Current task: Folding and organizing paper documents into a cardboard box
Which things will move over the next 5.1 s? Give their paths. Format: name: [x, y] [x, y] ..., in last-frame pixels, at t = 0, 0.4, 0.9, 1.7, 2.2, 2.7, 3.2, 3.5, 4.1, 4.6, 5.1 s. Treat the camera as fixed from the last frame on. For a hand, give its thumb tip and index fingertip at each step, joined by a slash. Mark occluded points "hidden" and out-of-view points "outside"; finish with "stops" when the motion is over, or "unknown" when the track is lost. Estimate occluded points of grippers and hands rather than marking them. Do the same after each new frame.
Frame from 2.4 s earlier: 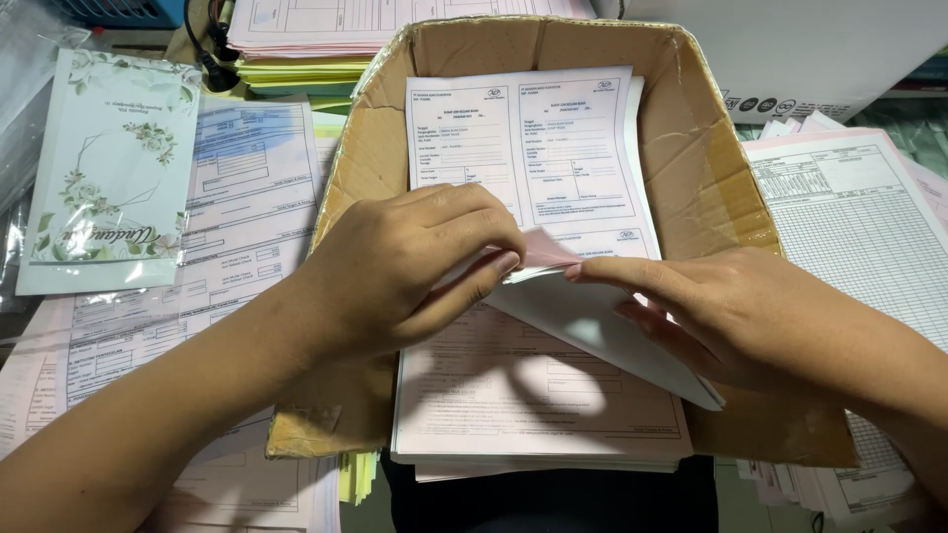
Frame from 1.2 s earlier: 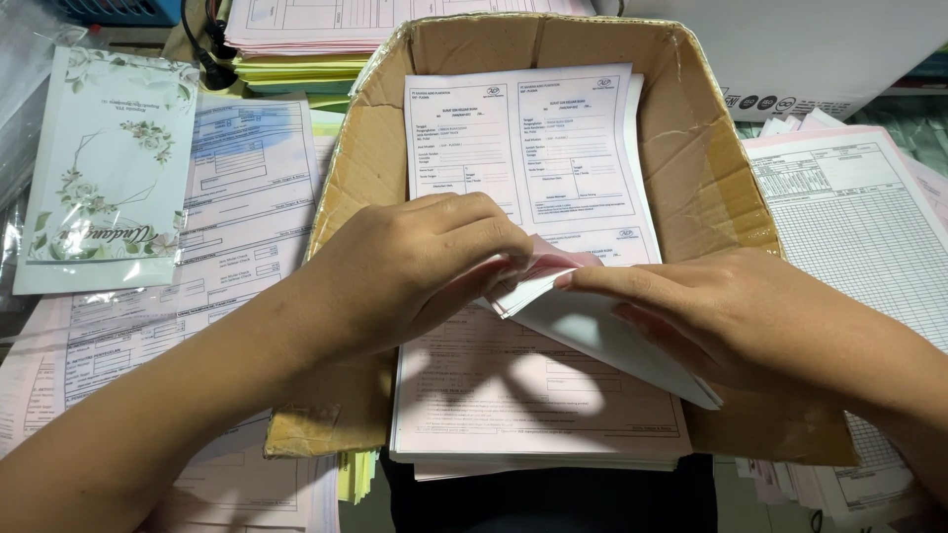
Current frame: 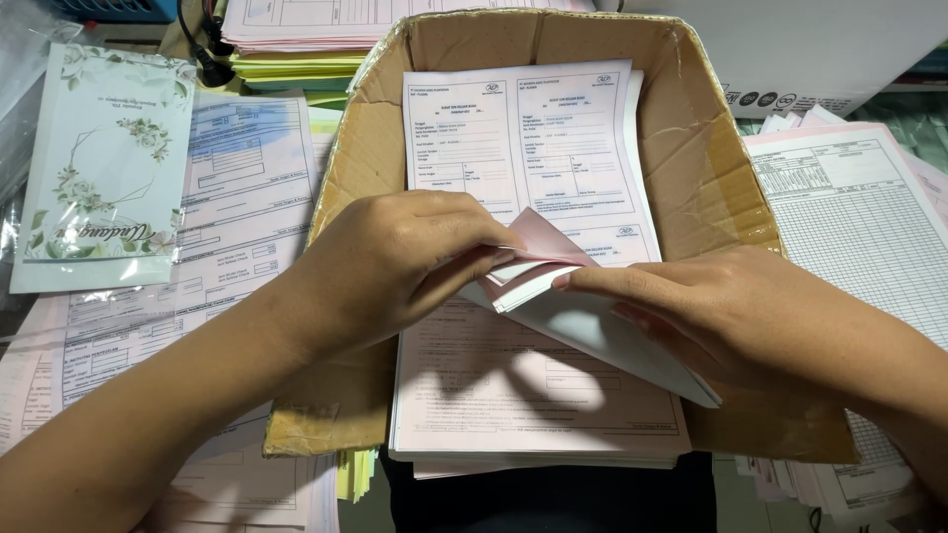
left hand: [504, 263]/[514, 248] [503, 276]/[495, 269] [508, 272]/[501, 254] [502, 267]/[520, 256] [522, 293]/[524, 237] [519, 296]/[522, 240] [517, 299]/[503, 235] [492, 237]/[507, 226] [506, 255]/[525, 234] [489, 262]/[489, 262] [497, 280]/[489, 276]
right hand: [653, 325]/[571, 274] [670, 321]/[565, 283] [678, 323]/[568, 278] [650, 327]/[568, 276] [669, 328]/[572, 276] [650, 329]/[570, 277] [674, 328]/[573, 275] [671, 323]/[570, 275] [672, 327]/[576, 276] [679, 325]/[571, 287] [662, 336]/[583, 270]

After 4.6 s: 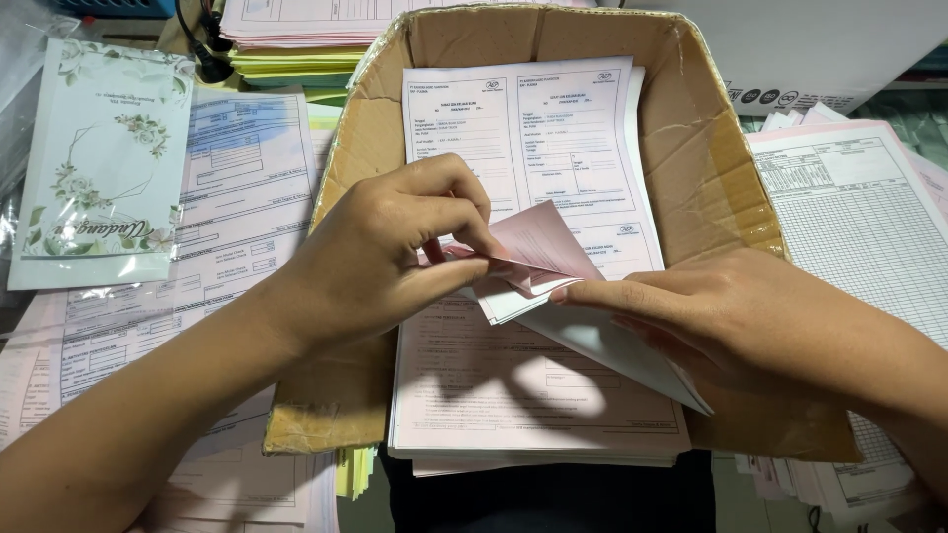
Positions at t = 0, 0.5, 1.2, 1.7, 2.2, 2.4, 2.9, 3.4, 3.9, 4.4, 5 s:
left hand: [488, 260]/[489, 261] [496, 278]/[488, 274] [504, 258]/[519, 240] [505, 272]/[527, 258] [483, 269]/[521, 260] [488, 277]/[521, 263] [505, 266]/[525, 251] [500, 273]/[498, 249] [499, 313]/[533, 290] [494, 325]/[536, 294] [503, 320]/[535, 293]
right hand: [679, 324]/[571, 285] [662, 335]/[583, 269] [698, 322]/[559, 285] [697, 327]/[555, 286] [684, 336]/[556, 277] [689, 332]/[560, 278] [691, 325]/[569, 283] [686, 321]/[555, 289] [687, 329]/[558, 292] [687, 331]/[564, 292] [676, 332]/[561, 290]

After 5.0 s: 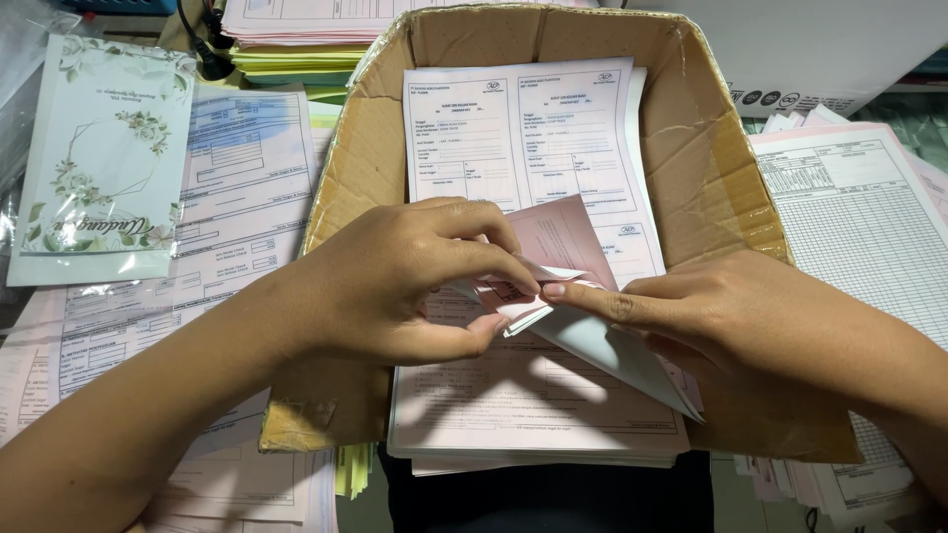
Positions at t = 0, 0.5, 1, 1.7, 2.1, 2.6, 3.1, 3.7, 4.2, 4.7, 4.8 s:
left hand: [504, 319]/[536, 293] [491, 296]/[533, 279] [495, 321]/[536, 287] [496, 322]/[537, 288] [493, 313]/[536, 287] [497, 316]/[536, 289] [495, 313]/[535, 286] [495, 325]/[537, 280] [509, 283]/[522, 288] [501, 293]/[509, 240] [504, 293]/[509, 243]
right hand: [676, 332]/[561, 290] [677, 327]/[556, 296] [684, 329]/[558, 295] [682, 327]/[558, 293] [684, 324]/[559, 296] [684, 325]/[561, 294] [688, 325]/[563, 293] [688, 322]/[559, 292] [683, 322]/[554, 298] [677, 327]/[557, 295] [664, 336]/[597, 237]

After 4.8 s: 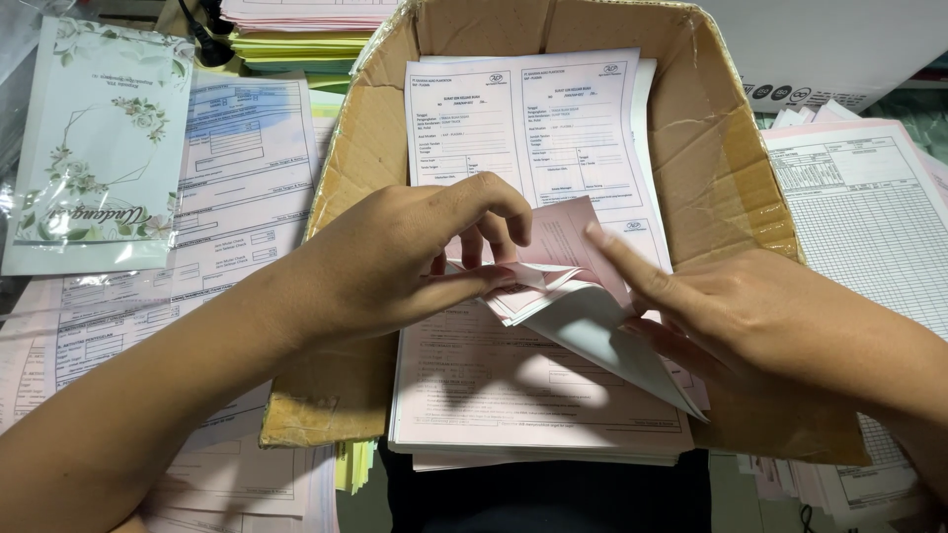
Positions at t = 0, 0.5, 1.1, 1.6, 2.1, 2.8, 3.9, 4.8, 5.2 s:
left hand: [510, 290]/[517, 238] [505, 295]/[519, 248] [504, 293]/[515, 249] [520, 288]/[512, 244] [505, 269]/[525, 229] [508, 275]/[522, 256] [499, 284]/[522, 266] [489, 295]/[525, 271] [497, 295]/[525, 268]
right hand: [669, 334]/[604, 233] [683, 328]/[572, 270] [676, 326]/[581, 263] [688, 327]/[571, 282] [674, 339]/[568, 283] [681, 333]/[567, 288] [676, 348]/[564, 280] [688, 329]/[567, 287] [673, 340]/[560, 288]

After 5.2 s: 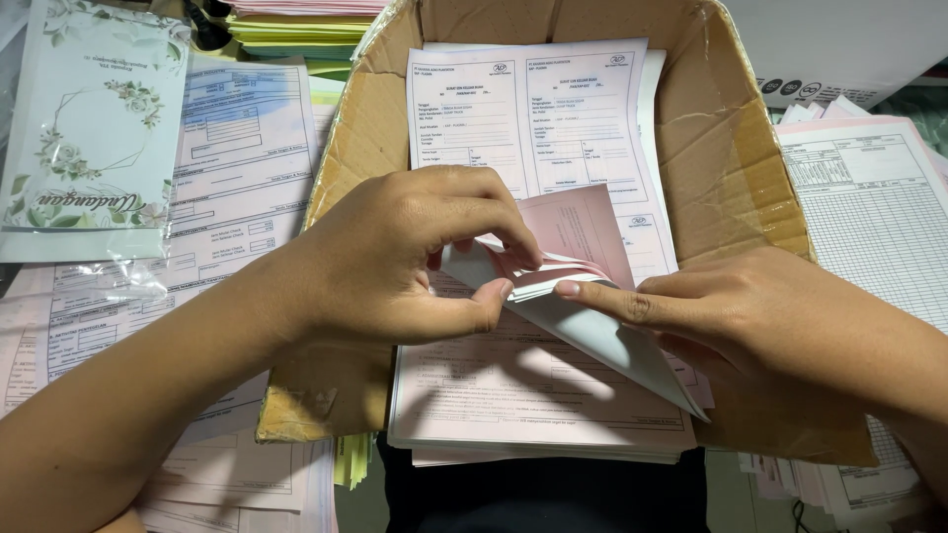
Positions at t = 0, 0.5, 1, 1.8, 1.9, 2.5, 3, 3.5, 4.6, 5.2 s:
left hand: [503, 290]/[532, 264] [507, 266]/[536, 264] [515, 280]/[540, 244] [517, 280]/[538, 229] [515, 278]/[537, 230] [516, 276]/[535, 233] [504, 257]/[513, 242] [531, 287]/[537, 248] [505, 280]/[509, 275] [500, 291]/[506, 285]
right hand: [677, 338]/[565, 284] [704, 320]/[568, 293] [692, 323]/[568, 292] [696, 317]/[571, 291] [699, 318]/[573, 291] [699, 320]/[573, 291] [695, 322]/[566, 290] [695, 322]/[572, 293] [648, 344]/[565, 288] [656, 326]/[608, 230]

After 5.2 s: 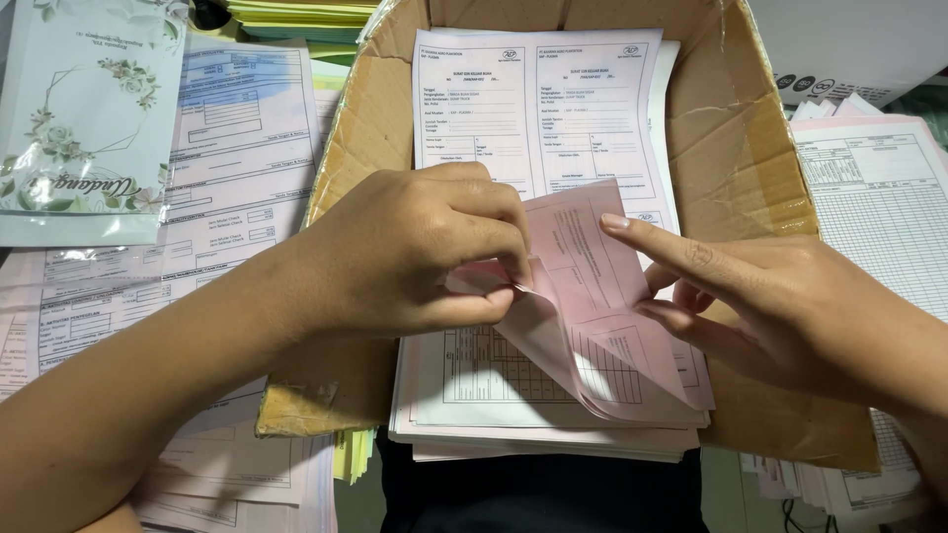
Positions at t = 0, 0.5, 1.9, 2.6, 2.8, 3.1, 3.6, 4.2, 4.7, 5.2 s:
sheaf of pink and white printed forms: [555, 231] [553, 233] [555, 231] [553, 227] [560, 221] [553, 212] stops
left hand: [508, 286]/[515, 279] [521, 276]/[522, 261] [523, 280]/[530, 268] [523, 247]/[532, 235] [542, 375]/[528, 271] [434, 472]/[514, 335] [437, 455]/[505, 326] [467, 411]/[479, 360] [500, 408]/[492, 357] [483, 346]/[505, 345]
right hand: [664, 324]/[620, 225] [643, 356]/[612, 315] [642, 357]/[579, 282] [645, 399]/[595, 345] [641, 343]/[612, 311] [654, 324]/[629, 290] [653, 421]/[604, 339] [672, 424]/[626, 362] [666, 401]/[621, 337] [638, 413]/[617, 343]

